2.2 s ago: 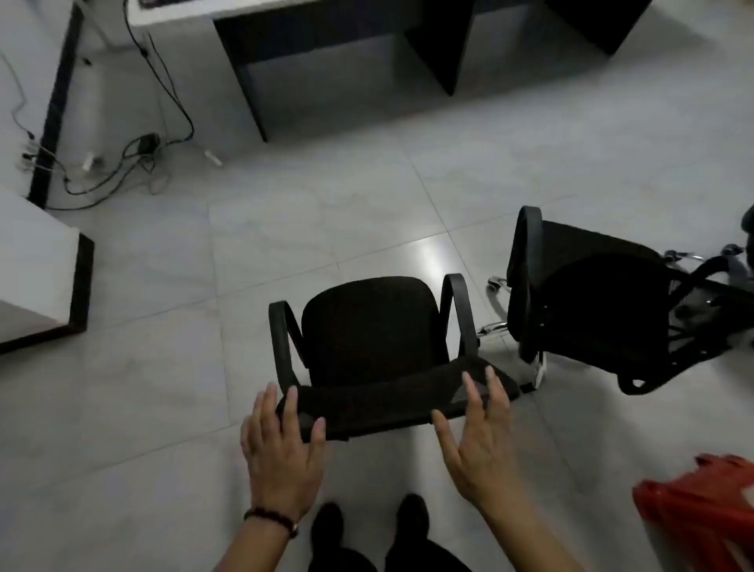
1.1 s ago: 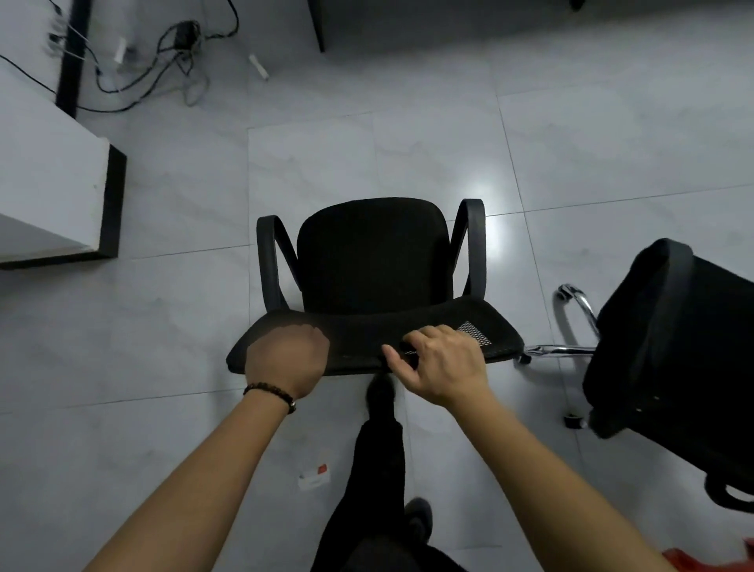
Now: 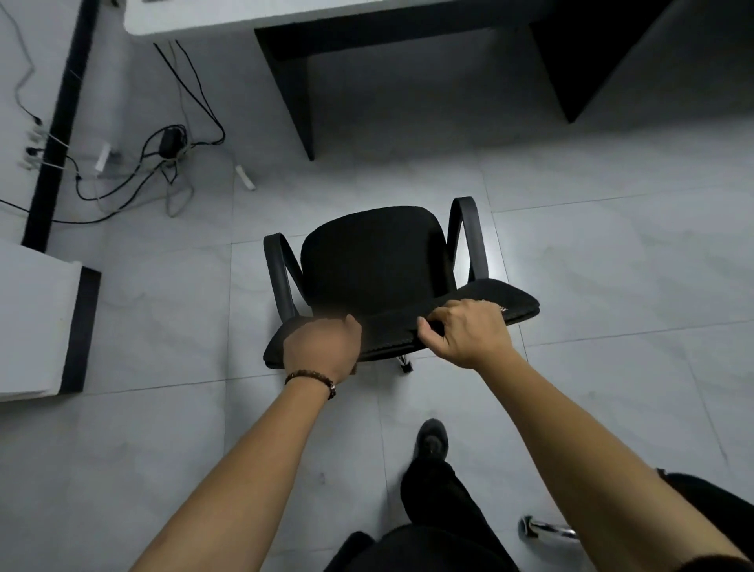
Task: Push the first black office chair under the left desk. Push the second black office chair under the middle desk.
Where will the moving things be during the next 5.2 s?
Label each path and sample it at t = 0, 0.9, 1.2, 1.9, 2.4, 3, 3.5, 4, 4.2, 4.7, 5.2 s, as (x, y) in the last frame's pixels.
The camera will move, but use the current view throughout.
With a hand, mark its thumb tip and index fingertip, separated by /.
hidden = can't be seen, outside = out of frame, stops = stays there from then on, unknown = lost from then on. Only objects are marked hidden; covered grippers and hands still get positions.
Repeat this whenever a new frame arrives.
black office chair: (383, 283) (335, 124) (342, 112) (364, 116) (366, 124) (367, 127) (367, 140) stops
left hand: (350, 315)/(340, 352) (285, 82)/(271, 114) (295, 61)/(281, 93) (327, 64)/(315, 89) (324, 82)/(308, 89) (318, 69)/(305, 71) (288, 143)/(289, 133) (435, 285)/(452, 265) (464, 563)/(492, 529) outside outside
right hand: (420, 317)/(436, 326) (338, 100)/(351, 124) (347, 80)/(361, 104) (381, 75)/(395, 101) (404, 74)/(413, 75) (406, 64)/(417, 57) (409, 191)/(439, 183) (500, 486)/(568, 500) outside outside unknown

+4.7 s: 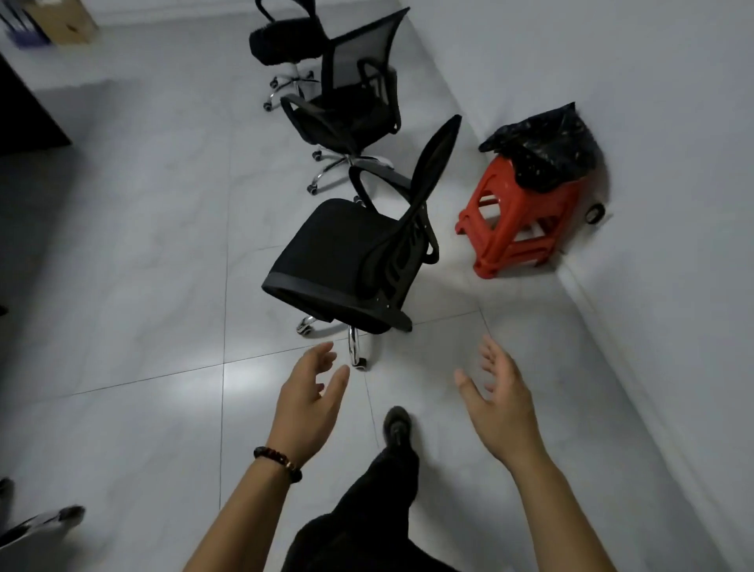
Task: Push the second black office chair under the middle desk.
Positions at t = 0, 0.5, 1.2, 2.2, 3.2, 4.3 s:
black office chair: (353, 254) (353, 254) (351, 263) (274, 245) (117, 289) outside
left hand: (344, 367)/(331, 341) (421, 174)/(402, 164) (446, 176)/(423, 199) (314, 138)/(308, 165) (63, 177)/(67, 207) outside
right hand: (459, 373)/(484, 335) (501, 177)/(510, 152) (450, 140)/(434, 146) (318, 109)/(314, 120) (78, 149)/(87, 156) outside

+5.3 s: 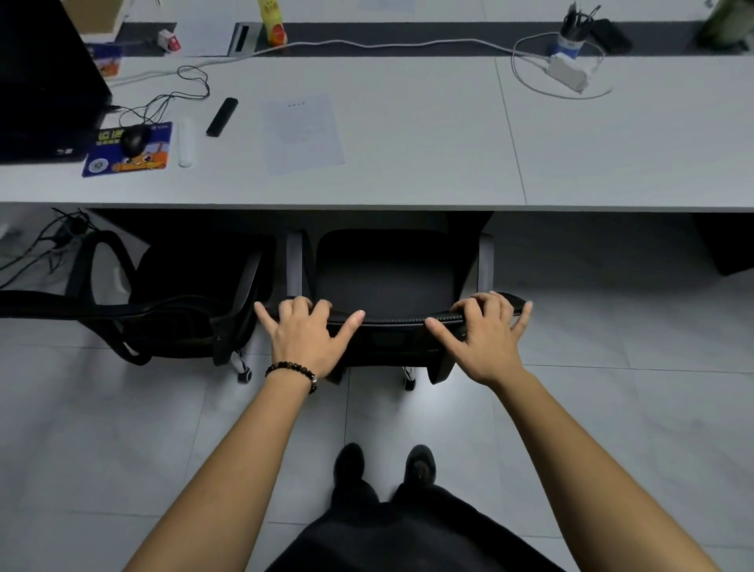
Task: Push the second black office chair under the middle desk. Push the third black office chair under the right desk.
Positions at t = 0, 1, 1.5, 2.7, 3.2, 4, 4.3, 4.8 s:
left hand: (355, 313)/(327, 316) (326, 432)/(326, 406) (473, 559)/(487, 530) unknown
right hand: (433, 319)/(453, 315) (454, 455)/(462, 434) outside unknown

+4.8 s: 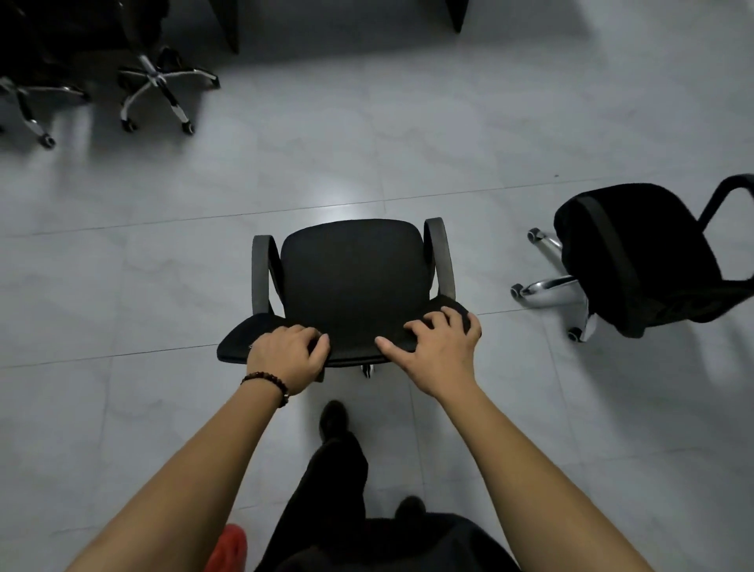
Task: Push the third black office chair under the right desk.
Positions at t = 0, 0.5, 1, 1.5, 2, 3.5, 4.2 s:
black office chair: (356, 295) (371, 216) (360, 152) (317, 101) (287, 58) (287, 37) (285, 34)
left hand: (325, 333)/(317, 345) (329, 170)/(320, 191) (334, 55)/(327, 82) outside outside outside outside
right hand: (386, 333)/(410, 329) (376, 174)/(401, 189) (380, 49)/(400, 72) outside outside outside outside

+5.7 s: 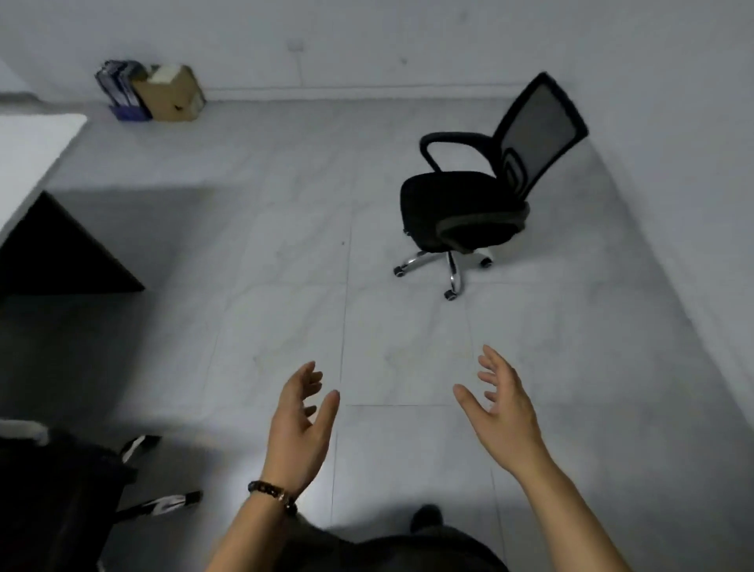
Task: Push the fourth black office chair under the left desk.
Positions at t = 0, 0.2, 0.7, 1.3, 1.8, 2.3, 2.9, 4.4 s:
black office chair: (469, 203) (469, 203) (469, 203) (469, 203) (469, 203) (472, 187) (465, 187) (285, 242)
left hand: (334, 392)/(317, 361) (454, 346)/(437, 313) (600, 223)/(590, 205) (675, 118)/(662, 108) (619, 79)/(602, 74) (557, 91)/(543, 100) (551, 97)/(548, 116) (328, 177)/(327, 207)
right hand: (458, 388)/(481, 347) (556, 364)/(573, 334) (685, 253)/(693, 239) (707, 131)/(709, 123) (631, 73)/(619, 66) (558, 69)/(541, 69) (532, 81)/(518, 92) (322, 155)/(312, 167)

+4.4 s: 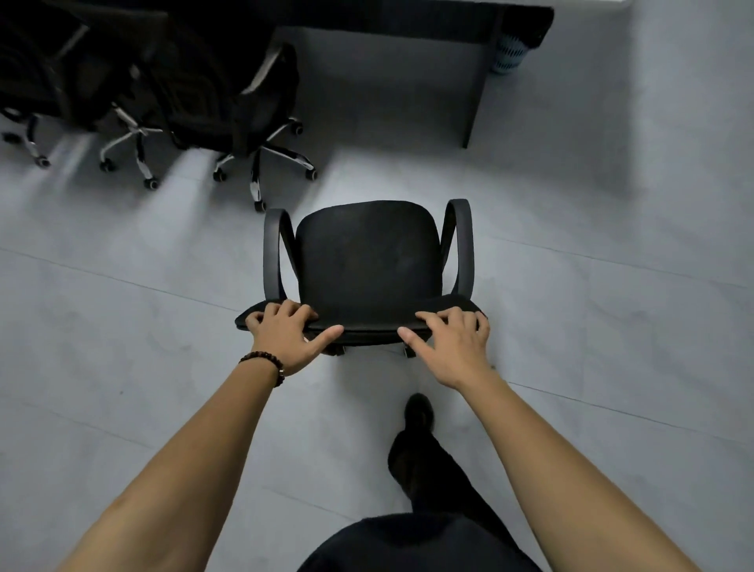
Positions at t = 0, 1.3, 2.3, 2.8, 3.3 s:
black office chair: (369, 274) (347, 80) (363, 36) (362, 19) outside
left hand: (336, 326)/(316, 322) (308, 61)/(298, 78) (327, 43)/(322, 64) (332, 36)/(325, 59) (282, 7)/(287, 0)
right hand: (407, 327)/(421, 312) (358, 80)/(377, 91) (380, 58)/(400, 79) (386, 50)/(405, 68) (387, 62)/(414, 53)

